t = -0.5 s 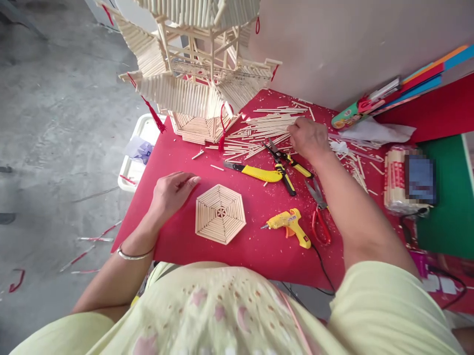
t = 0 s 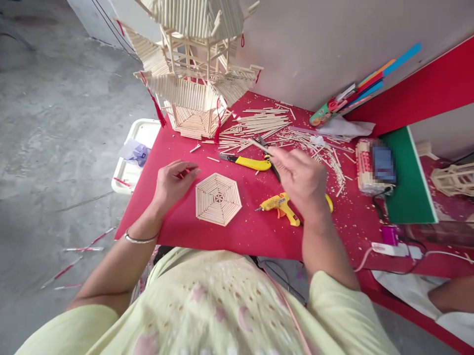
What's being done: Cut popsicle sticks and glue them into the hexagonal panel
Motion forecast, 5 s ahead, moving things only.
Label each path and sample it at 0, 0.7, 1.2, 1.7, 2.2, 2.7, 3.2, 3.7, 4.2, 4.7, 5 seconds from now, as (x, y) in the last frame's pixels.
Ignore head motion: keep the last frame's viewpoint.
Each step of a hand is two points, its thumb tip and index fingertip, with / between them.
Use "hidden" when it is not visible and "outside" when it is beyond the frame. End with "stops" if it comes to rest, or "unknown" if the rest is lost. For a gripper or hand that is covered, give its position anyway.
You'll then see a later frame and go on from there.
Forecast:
thin wooden stick: (264, 149) (222, 187) (194, 161) (191, 184) (193, 172) (189, 178) (195, 177) (198, 180) (183, 178) (180, 175) (179, 175)
hexagonal stick panel: (218, 198) (218, 198) (218, 198) (218, 198) (218, 198) (218, 198) (220, 194) (228, 177) (226, 159) stops
yellow hot glue gun: (280, 204) (280, 204) (280, 204) (278, 203) (287, 202) (264, 199) (286, 201) (329, 151) (320, 126) (301, 125) (301, 128)
left hand: (198, 169)/(197, 168) (201, 182)/(200, 181) (192, 171)/(185, 176) (190, 196)/(176, 208) (189, 178)/(187, 172) (204, 198)/(193, 204) (216, 197)/(205, 183) (213, 182)/(209, 174) (209, 166)/(205, 158) stops
right hand: (273, 160)/(269, 149) (249, 196)/(245, 189) (281, 203)/(279, 192) (286, 216)/(287, 203) (287, 217)/(287, 212) (264, 220)/(260, 212) (271, 217)/(276, 213) (310, 168)/(345, 154) (314, 147)/(341, 132) (301, 147)/(319, 129) (306, 149)/(318, 137)

